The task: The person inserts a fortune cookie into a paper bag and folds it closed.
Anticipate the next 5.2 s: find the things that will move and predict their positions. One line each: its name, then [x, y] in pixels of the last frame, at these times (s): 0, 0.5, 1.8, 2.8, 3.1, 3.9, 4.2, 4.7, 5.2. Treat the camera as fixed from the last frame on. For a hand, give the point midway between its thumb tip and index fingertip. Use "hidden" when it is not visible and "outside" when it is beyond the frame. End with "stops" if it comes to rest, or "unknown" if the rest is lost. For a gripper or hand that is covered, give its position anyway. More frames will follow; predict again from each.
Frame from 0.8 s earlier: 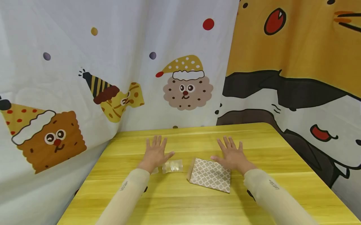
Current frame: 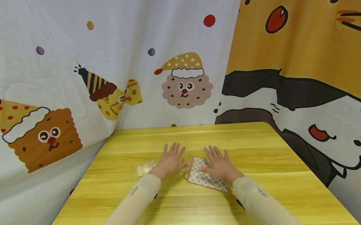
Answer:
left hand: [188, 156] [193, 163] [191, 169] [191, 169] [191, 169] [194, 165] [196, 164] [195, 168] [195, 169]
right hand: [204, 159] [201, 167] [204, 173] stops

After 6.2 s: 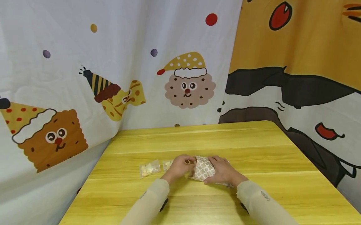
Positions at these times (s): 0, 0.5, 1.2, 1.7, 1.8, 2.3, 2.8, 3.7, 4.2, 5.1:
fortune cookie in clear wrapper: [168, 165] [168, 165] [168, 165] [173, 165] [173, 165] [174, 165] [177, 165] [184, 167] [190, 168] [193, 169]
left hand: [197, 164] [193, 168] [167, 162] [169, 166] [170, 167] [171, 168] [175, 167] [184, 168] [184, 170] [189, 174]

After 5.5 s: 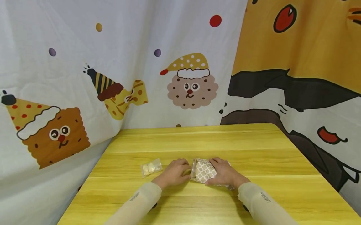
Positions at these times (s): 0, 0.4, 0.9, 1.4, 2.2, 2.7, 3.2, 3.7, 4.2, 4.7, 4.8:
fortune cookie in clear wrapper: [152, 167] [152, 167] [152, 167] [152, 167] [151, 168] [152, 168] [162, 167] [181, 167] [186, 168] [191, 170] [191, 170]
left hand: [193, 173] [193, 173] [196, 174] [179, 166] [145, 169] [147, 171] [158, 169] [176, 168] [182, 167] [193, 169] [193, 169]

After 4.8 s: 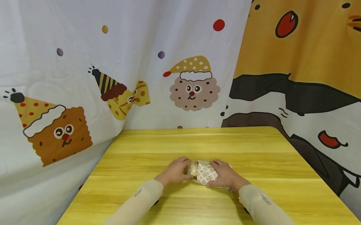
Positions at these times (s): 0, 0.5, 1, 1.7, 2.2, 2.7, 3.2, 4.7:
patterned paper bag: [213, 174] [213, 174] [213, 174] [213, 174] [213, 174] [206, 155] [196, 158] [200, 160]
left hand: [194, 170] [188, 170] [191, 171] [193, 171] [198, 168] [196, 148] [196, 150] [190, 149]
right hand: [209, 173] [210, 174] [209, 173] [209, 174] [208, 172] [210, 149] [206, 152] [212, 152]

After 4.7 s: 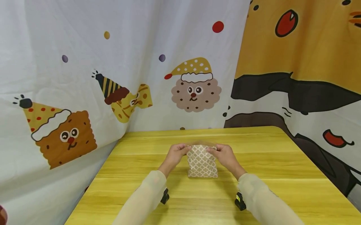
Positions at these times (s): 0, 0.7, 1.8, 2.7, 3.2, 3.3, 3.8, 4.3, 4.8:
patterned paper bag: [202, 161] [198, 156] [201, 164] [200, 168] [201, 170] [201, 170] [201, 175] [202, 180] [197, 183]
left hand: [192, 150] [196, 148] [192, 148] [191, 150] [193, 150] [194, 151] [197, 156] [198, 159] [194, 162]
right hand: [214, 153] [206, 152] [210, 152] [210, 148] [209, 151] [208, 151] [202, 152] [203, 159] [208, 163]

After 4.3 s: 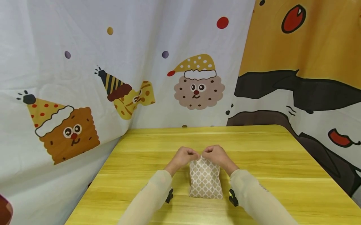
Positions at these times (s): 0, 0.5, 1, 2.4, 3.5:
patterned paper bag: [205, 178] [200, 181] [197, 178] [202, 180] [204, 177]
left hand: [201, 157] [196, 160] [193, 160] [193, 160] [192, 156]
right hand: [205, 157] [210, 161] [221, 160] [206, 158] [210, 156]

